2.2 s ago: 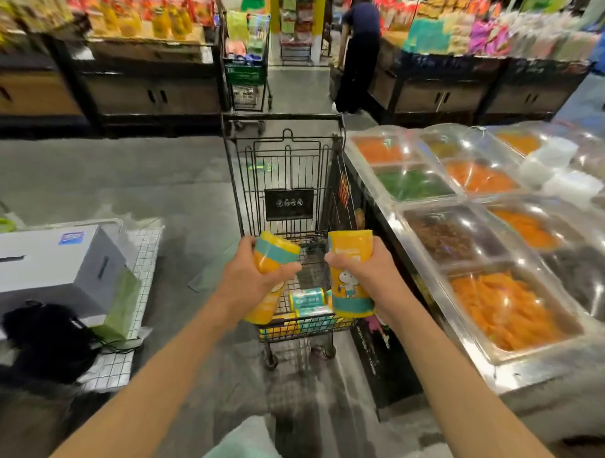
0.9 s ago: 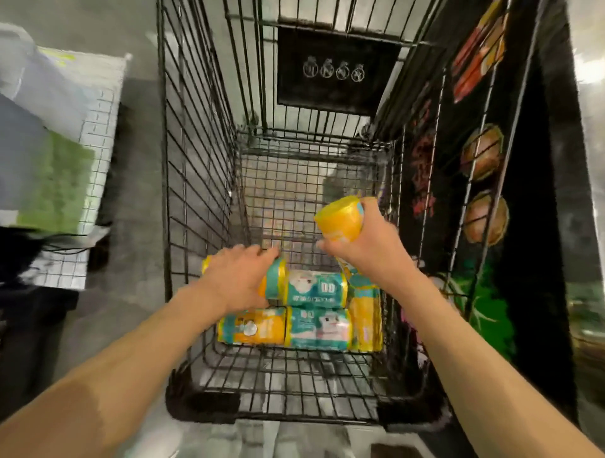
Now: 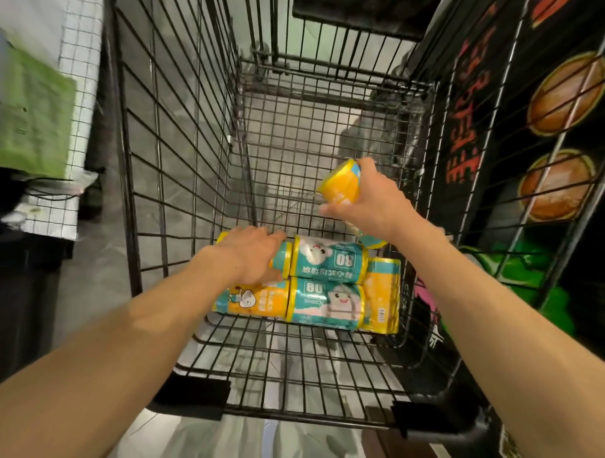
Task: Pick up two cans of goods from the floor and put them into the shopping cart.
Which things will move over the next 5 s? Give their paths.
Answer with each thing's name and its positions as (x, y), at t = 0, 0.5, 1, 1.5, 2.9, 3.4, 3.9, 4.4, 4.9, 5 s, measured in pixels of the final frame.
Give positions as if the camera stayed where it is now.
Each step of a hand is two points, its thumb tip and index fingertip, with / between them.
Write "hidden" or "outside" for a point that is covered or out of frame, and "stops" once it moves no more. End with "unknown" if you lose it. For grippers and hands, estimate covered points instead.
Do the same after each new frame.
orange can with teal band: (348, 196) (384, 210) (385, 225) (388, 231) hidden hidden hidden hidden hidden hidden
left hand: (284, 276)/(281, 237) (323, 232)/(316, 208) (309, 219)/(307, 205) (312, 221)/(314, 200) unknown
right hand: (316, 208)/(351, 173) (361, 193)/(398, 168) (369, 219)/(381, 189) (376, 227)/(379, 199) unknown

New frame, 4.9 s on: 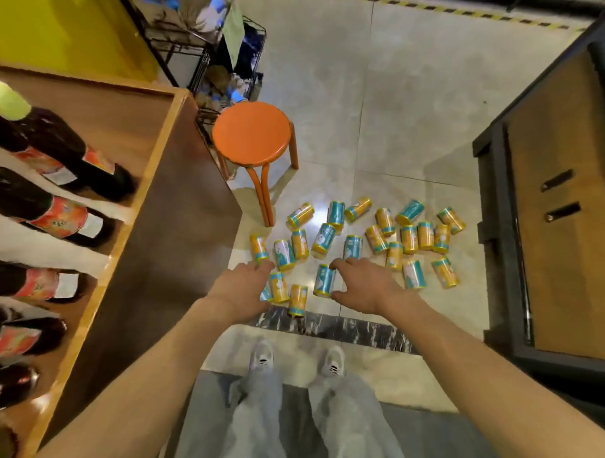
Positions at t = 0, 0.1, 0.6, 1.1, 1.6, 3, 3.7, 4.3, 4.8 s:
orange can with cartoon rabbit: (278, 287) (278, 287) (278, 287) (278, 287) (278, 287) (284, 278) (253, 232) hidden hidden
orange can with teal band: (298, 300) (298, 300) (298, 300) (298, 300) (300, 300) (319, 286) (358, 235) hidden hidden
left hand: (273, 303)/(272, 263) (275, 292)/(275, 259) (278, 287)/(287, 269) (276, 287)/(281, 269) (274, 285)/(274, 270) (294, 276)/(283, 265) (287, 210)/(260, 186) unknown
right hand: (330, 290)/(332, 262) (323, 289)/(326, 265) (304, 291)/(299, 276) (297, 290)/(304, 277) (289, 293)/(305, 280) (308, 277)/(319, 274) (325, 202)/(350, 188) unknown

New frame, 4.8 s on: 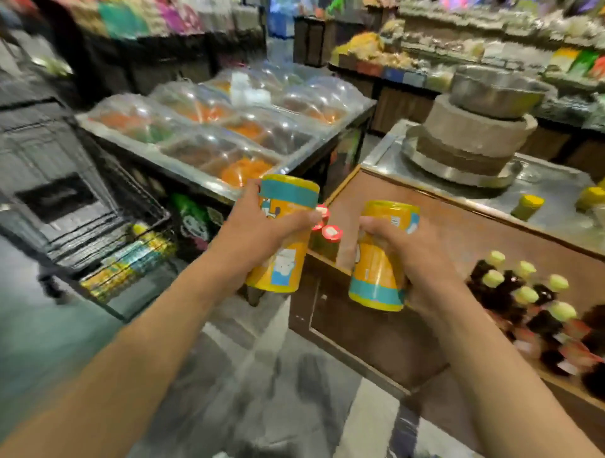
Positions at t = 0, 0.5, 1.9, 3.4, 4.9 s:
orange can with cartoon rabbit: (282, 233) outside (2, 153) (80, 242) (96, 262)
orange can with teal band: (383, 255) (108, 198) (70, 139) (118, 248) (120, 248)
left hand: (319, 215)/(288, 189) outside (14, 135)/outside (98, 243)/(79, 239) (94, 245)/(88, 245)
right hand: (355, 221)/(367, 220) (60, 178)/(82, 172) (42, 133)/(60, 134) (107, 256)/(109, 253) (101, 239)/(105, 239)

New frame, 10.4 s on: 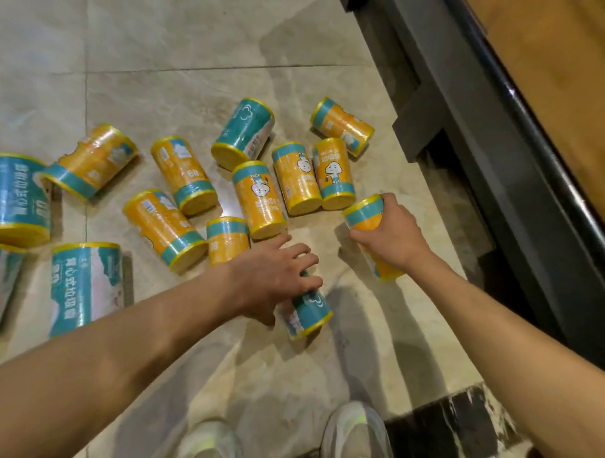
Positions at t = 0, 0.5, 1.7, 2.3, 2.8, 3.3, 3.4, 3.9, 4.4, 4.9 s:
teal can with white cloud: (301, 304) (310, 274) hidden hidden hidden hidden hidden hidden hidden hidden
left hand: (273, 322)/(322, 278) (315, 304)/(323, 249) unknown
right hand: (344, 232)/(373, 205) (352, 225)/(384, 197) unknown

